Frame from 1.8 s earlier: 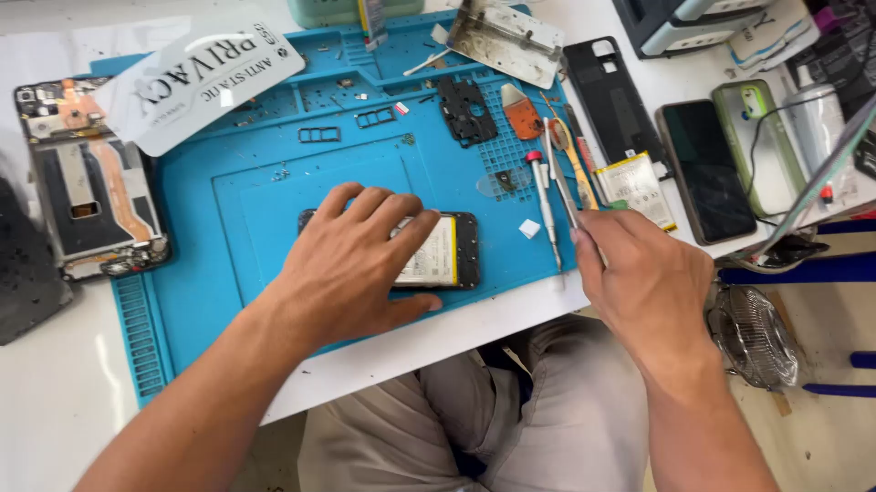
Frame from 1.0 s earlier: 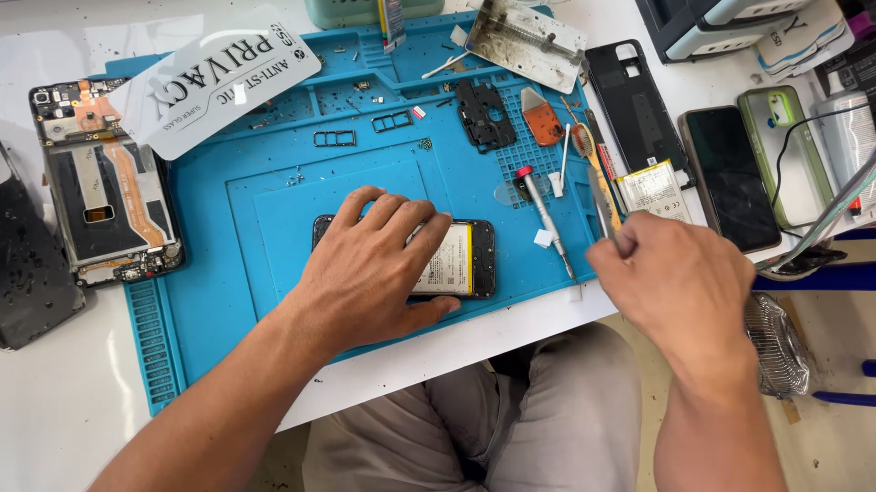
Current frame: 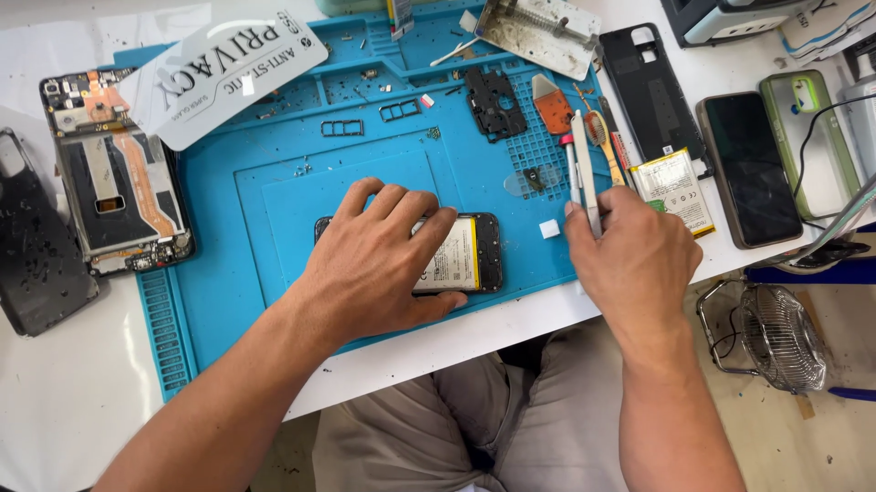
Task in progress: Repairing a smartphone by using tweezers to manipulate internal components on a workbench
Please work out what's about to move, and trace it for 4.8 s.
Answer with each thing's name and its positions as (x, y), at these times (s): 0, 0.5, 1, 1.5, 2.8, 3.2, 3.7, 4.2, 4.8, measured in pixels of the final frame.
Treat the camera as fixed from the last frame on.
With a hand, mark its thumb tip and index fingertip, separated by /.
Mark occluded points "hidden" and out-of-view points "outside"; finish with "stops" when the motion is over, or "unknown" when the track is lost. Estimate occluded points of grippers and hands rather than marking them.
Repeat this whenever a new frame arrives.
metal tweezers: (586, 184) (616, 259) (574, 310) (605, 343) (564, 355) (553, 355) (559, 347) (563, 351) (557, 344)
opened black smartphone with yellow-edged battery: (409, 254) (400, 261) (395, 266) (396, 265) (400, 256) stops
left hand: (460, 300)/(451, 212) (455, 309)/(446, 215) (456, 309)/(452, 217) (462, 300)/(452, 218) (458, 288)/(456, 219) (469, 291)/(450, 212) (470, 291)/(452, 217) (457, 274)/(482, 238) (458, 274)/(482, 242)
right hand: (575, 207)/(601, 229) (576, 251)/(605, 250) (516, 271)/(530, 268) (545, 292)/(560, 297) (515, 297)/(525, 307) (508, 296)/(518, 306) (514, 292)/(528, 304) stops

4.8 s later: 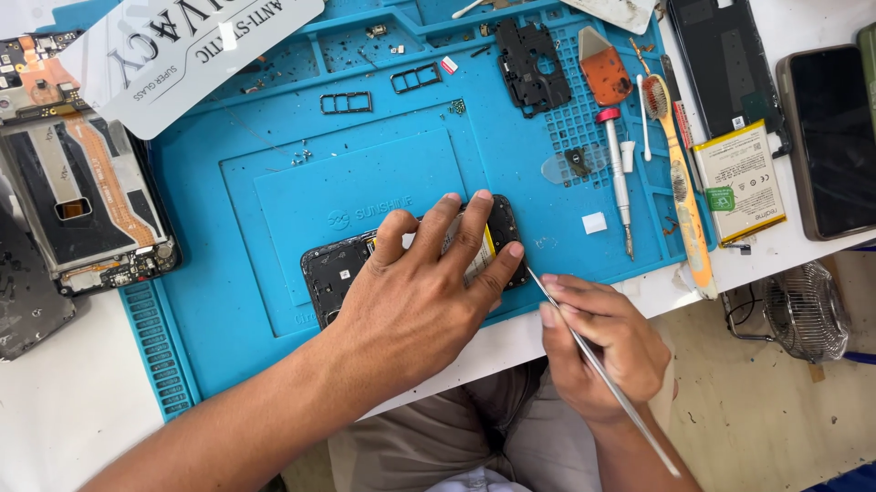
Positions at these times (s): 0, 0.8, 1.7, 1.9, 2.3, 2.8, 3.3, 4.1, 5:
metal tweezers: (602, 370) (603, 380) (580, 379) (590, 373) (595, 385) (582, 373) (598, 383) stops

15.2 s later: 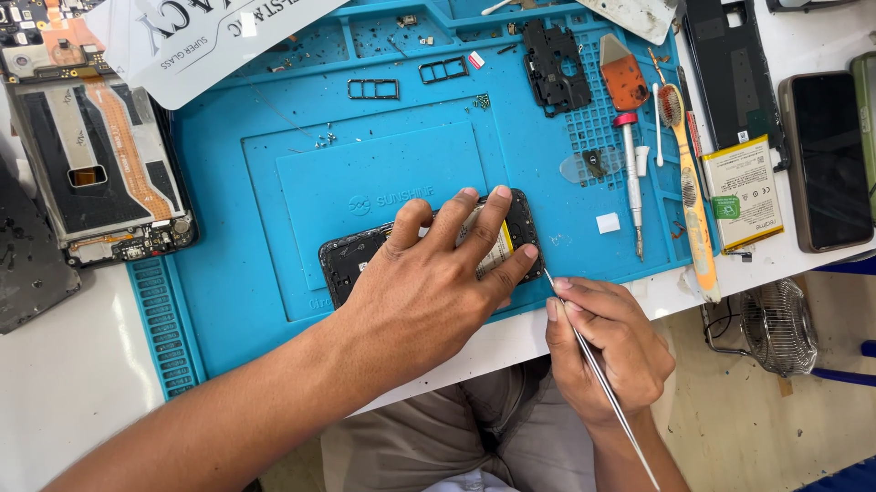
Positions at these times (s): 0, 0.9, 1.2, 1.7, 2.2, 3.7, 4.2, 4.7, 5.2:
metal tweezers: (602, 380) (586, 368) (616, 368) (603, 369) (647, 356) (663, 384) (649, 391) (648, 393) (657, 348)
opened black smartphone with yellow-edged battery: (431, 256) (431, 256) (429, 255) (431, 254) (434, 256) (463, 260) (442, 269) (438, 262) (431, 261)
left hand: (501, 278)/(527, 247) (499, 283)/(528, 247) (503, 280)/(526, 245) (508, 286)/(527, 246) (500, 295)/(528, 252) (567, 246)/(542, 252) (541, 280)/(536, 225) (521, 327)/(533, 210) (526, 285)/(514, 225)
right hand: (554, 300)/(568, 313) (544, 289)/(560, 305) (564, 295)/(583, 307) (552, 292)/(569, 305) (581, 299)/(599, 297) (617, 315)/(615, 301) (605, 316)/(608, 300) (598, 314)/(601, 303) (590, 288)/(598, 281)

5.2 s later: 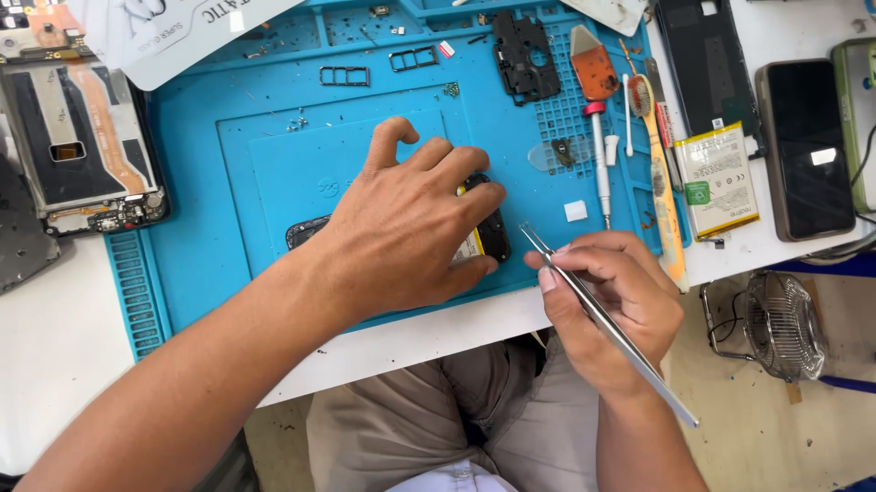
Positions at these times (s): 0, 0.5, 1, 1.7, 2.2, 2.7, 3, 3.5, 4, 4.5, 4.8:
metal tweezers: (609, 327) (593, 338) (577, 335) (586, 328) (599, 339) (571, 334) (591, 343) (578, 303) (571, 290) (570, 257) (572, 264)
opened black smartphone with yellow-edged battery: (398, 241) (399, 240) (400, 239) (408, 241) (399, 243) (399, 246) (401, 247) (417, 240) (413, 240) (409, 240) (405, 246)
left hand: (491, 266)/(479, 207) (493, 277)/(467, 187) (494, 276)/(476, 186) (491, 273)/(475, 184) (490, 277)/(472, 186) (491, 279)/(472, 188) (491, 281)/(473, 186) (501, 268)/(484, 184) (510, 267)/(501, 240) (508, 234)/(494, 254) (507, 215)/(505, 242)
right hand: (547, 268)/(556, 261) (532, 283)/(555, 300) (533, 279)/(544, 289) (535, 277)/(550, 278) (545, 278)/(557, 288) (527, 273)/(540, 287) (541, 281)/(556, 295) (543, 262)/(557, 277) (539, 255)/(551, 265) (558, 251)/(567, 249) (565, 259)/(567, 262)

